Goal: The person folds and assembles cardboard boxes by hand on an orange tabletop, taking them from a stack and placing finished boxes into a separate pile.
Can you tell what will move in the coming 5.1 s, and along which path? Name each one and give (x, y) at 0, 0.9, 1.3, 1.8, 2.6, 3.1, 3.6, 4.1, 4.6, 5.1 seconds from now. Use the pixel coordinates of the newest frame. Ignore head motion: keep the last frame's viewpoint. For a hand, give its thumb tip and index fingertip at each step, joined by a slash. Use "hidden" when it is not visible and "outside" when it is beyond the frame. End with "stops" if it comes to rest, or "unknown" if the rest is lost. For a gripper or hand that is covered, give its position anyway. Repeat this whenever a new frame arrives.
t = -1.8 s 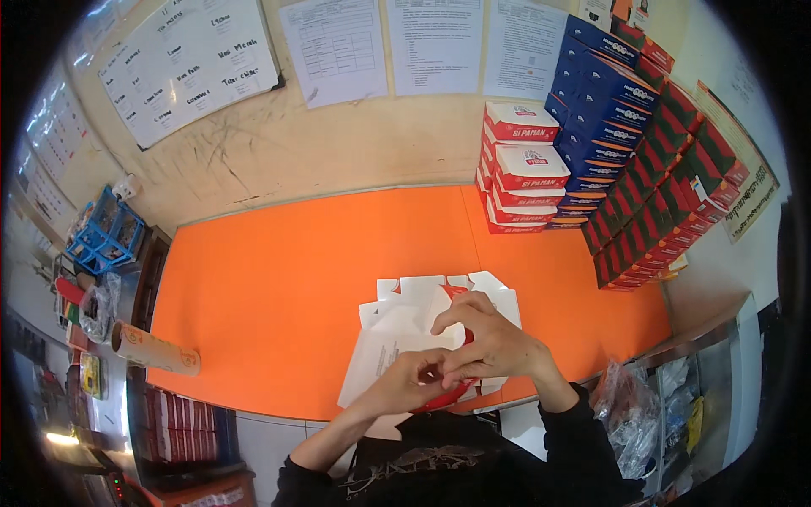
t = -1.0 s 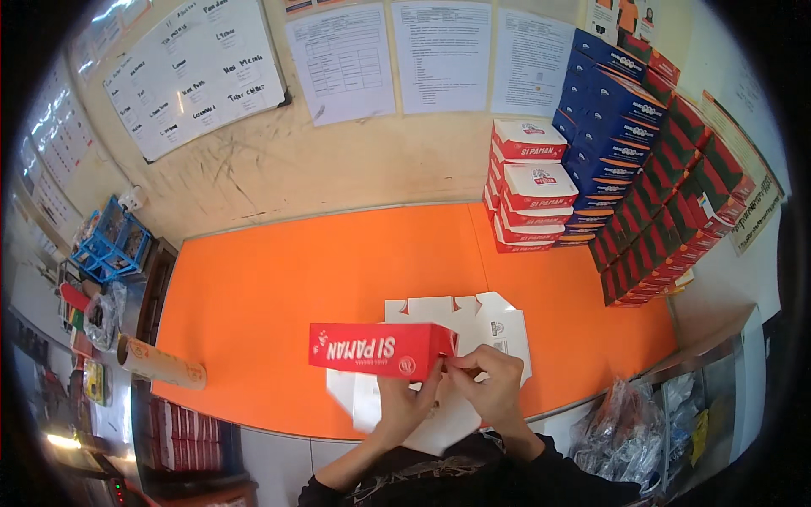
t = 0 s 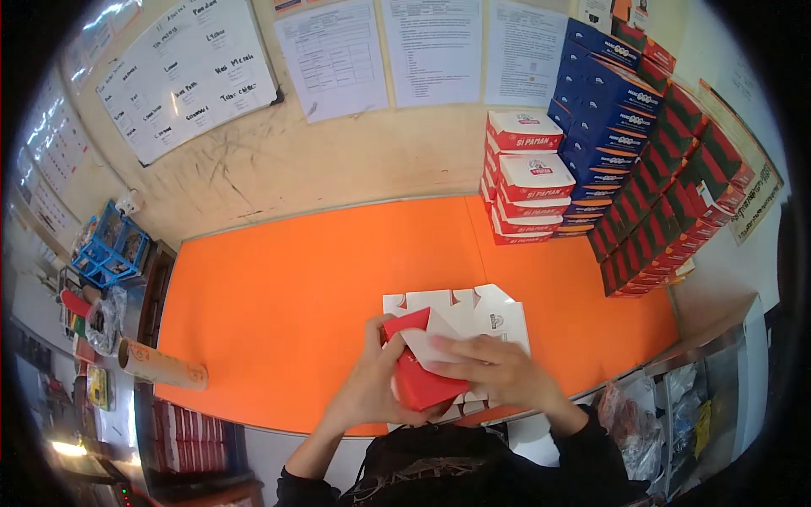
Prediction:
red and white cardboard food box: (424, 360) (414, 336) (424, 337) (456, 413) (438, 326) (553, 153) (549, 161) stops
red and white cardboard food box: (466, 327) (466, 327) (466, 327) (466, 327) (466, 327) (466, 327) (450, 342) (457, 346) (466, 409) (400, 409)
left hand: (427, 402)/(417, 325) (376, 338)/(419, 324) (404, 366)/(429, 350) (464, 402)/(444, 352) (416, 350)/(368, 325) (415, 318)/(405, 246) (355, 390)/(382, 312) (461, 367)/(460, 338) (456, 426)/(476, 407) (408, 340)/(409, 314)
right hand: (475, 370)/(443, 358) (451, 366)/(450, 336) (471, 324)/(482, 294) (449, 388)/(454, 347) (462, 367)/(515, 303) (552, 179)/(543, 154) (442, 402)/(427, 383) (465, 374)/(457, 369) (521, 407)/(515, 386) (463, 432)/(455, 425)

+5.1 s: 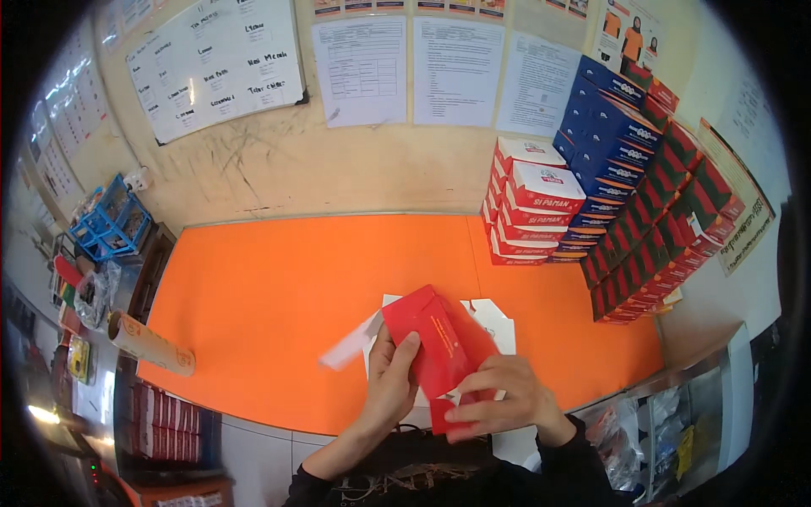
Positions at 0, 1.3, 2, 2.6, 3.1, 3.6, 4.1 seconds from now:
red and white cardboard food box: (431, 352) (468, 387) (391, 322) (440, 347) (484, 405) (490, 377) (415, 363)
left hand: (413, 329)/(414, 306) (441, 399)/(446, 405) (401, 349)/(388, 330) (427, 366)/(426, 348) (411, 435)/(453, 344) (465, 429)/(463, 337) (352, 327)/(386, 314)
right hand: (459, 421)/(453, 410) (502, 372)/(483, 358) (446, 358)/(451, 344) (458, 372)/(468, 355) (526, 363)/(491, 332) (485, 442)/(470, 423) (458, 409)/(435, 397)

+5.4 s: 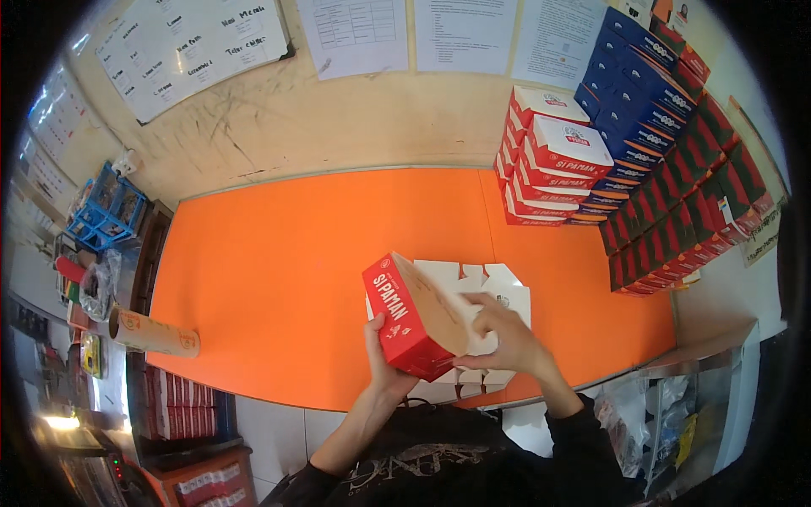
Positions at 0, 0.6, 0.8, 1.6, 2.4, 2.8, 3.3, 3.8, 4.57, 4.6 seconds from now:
red and white cardboard food box: (418, 317) (414, 306) (431, 310) (448, 395) (420, 247) (563, 92) stops
red and white cardboard food box: (471, 311) (471, 311) (471, 311) (471, 311) (471, 311) (471, 311) (453, 315) (499, 410) outside outside
left hand: (380, 313)/(416, 303) (377, 301)/(416, 290) (394, 303)/(436, 296) (453, 391)/(435, 336) (363, 267)/(342, 249) (401, 246)/(360, 205) (338, 298)/(317, 261) (456, 386)/(443, 379) (429, 345)/(436, 322) (423, 339)/(429, 314)
right hand: (458, 361)/(458, 332) (443, 350)/(465, 320) (441, 338)/(456, 292) (447, 381)/(457, 334) (470, 296)/(524, 227) (570, 110)/(562, 87) (442, 394)/(437, 381) (572, 383)/(580, 363) (484, 426)/(480, 408) (485, 428)/(483, 409)

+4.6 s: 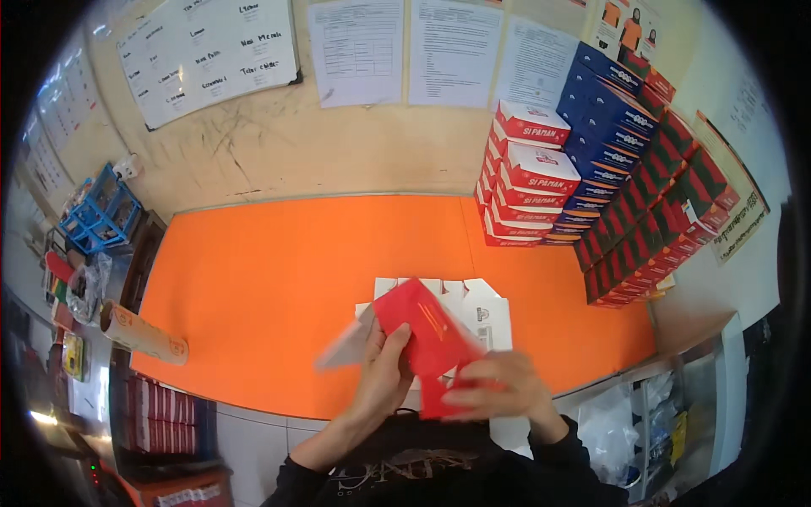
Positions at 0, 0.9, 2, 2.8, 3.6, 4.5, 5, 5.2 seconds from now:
red and white cardboard food box: (418, 340) (439, 341) (405, 310) (461, 355) (436, 350) (409, 313) (417, 316) (432, 332)
left hand: (411, 323)/(415, 304) (404, 393)/(418, 376) (392, 313)/(391, 309) (381, 423)/(408, 373) (445, 421)/(401, 299) (381, 312)/(425, 309) (382, 320)/(425, 311) (391, 352)/(409, 338)
right hand: (473, 403)/(470, 376) (495, 321)/(481, 331) (472, 322)/(474, 317) (499, 365)/(509, 344) (479, 448)/(451, 421) (430, 367)/(435, 321) (425, 366)/(425, 340) (440, 333)/(454, 300)

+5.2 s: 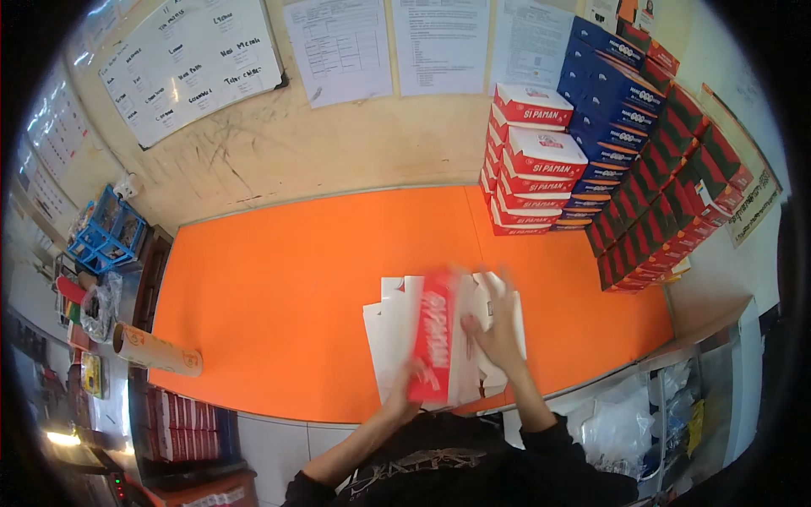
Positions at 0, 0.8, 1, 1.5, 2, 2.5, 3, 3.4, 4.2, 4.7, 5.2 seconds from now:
red and white cardboard food box: (444, 337) (441, 356) (406, 302) (478, 216) (559, 131) stops
red and white cardboard food box: (395, 336) (395, 336) (395, 336) (395, 336) (395, 336) (452, 329) (455, 432) (446, 432) (388, 388) (440, 364) (418, 364)
left hand: (403, 357)/(422, 340) (453, 405)/(420, 338) (427, 343)/(375, 311) (459, 321)/(412, 259) (356, 288)/(334, 266) (459, 350)/(461, 315) (455, 419)/(464, 409) (466, 421)/(487, 403) (426, 384)/(433, 356) (419, 397)/(420, 389) (458, 390)/(467, 377)
right hand: (453, 337)/(466, 301) (444, 421)/(452, 346) (436, 366)/(494, 297) (495, 262)/(493, 203) (467, 277)/(462, 259) (440, 365)/(438, 360) (493, 396)/(484, 371) (483, 417)/(460, 415) (441, 355)/(450, 336) (492, 329)/(483, 328) (448, 383)/(456, 370)

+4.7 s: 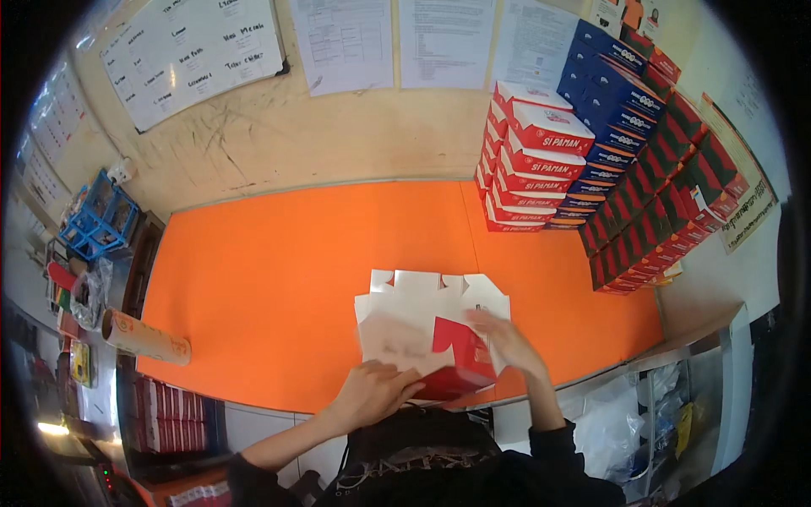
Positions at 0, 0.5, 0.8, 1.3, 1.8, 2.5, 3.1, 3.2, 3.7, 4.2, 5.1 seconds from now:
red and white cardboard food box: (431, 355) (411, 351) (403, 314) (368, 329) (476, 367) (453, 349) (396, 318) (417, 318) (460, 345) (451, 378) (458, 211)
left hand: (409, 389)/(409, 380) (449, 381)/(458, 368) (409, 315)/(407, 303) (422, 340)/(418, 337) (369, 458)/(429, 414) (445, 411)/(433, 301) (340, 301)/(377, 284) (365, 309)/(402, 299) (433, 356)/(432, 327) (458, 382)/(445, 325) (385, 265)/(332, 244)
right hand: (481, 322)/(472, 321) (440, 373)/(448, 360) (439, 345)/(439, 341) (430, 354)/(437, 350) (502, 364)/(506, 341) (466, 406)/(450, 401) (441, 374)/(428, 363) (446, 354)/(446, 336) (457, 317)/(476, 282) (456, 374)/(461, 326) (473, 290)/(511, 221)

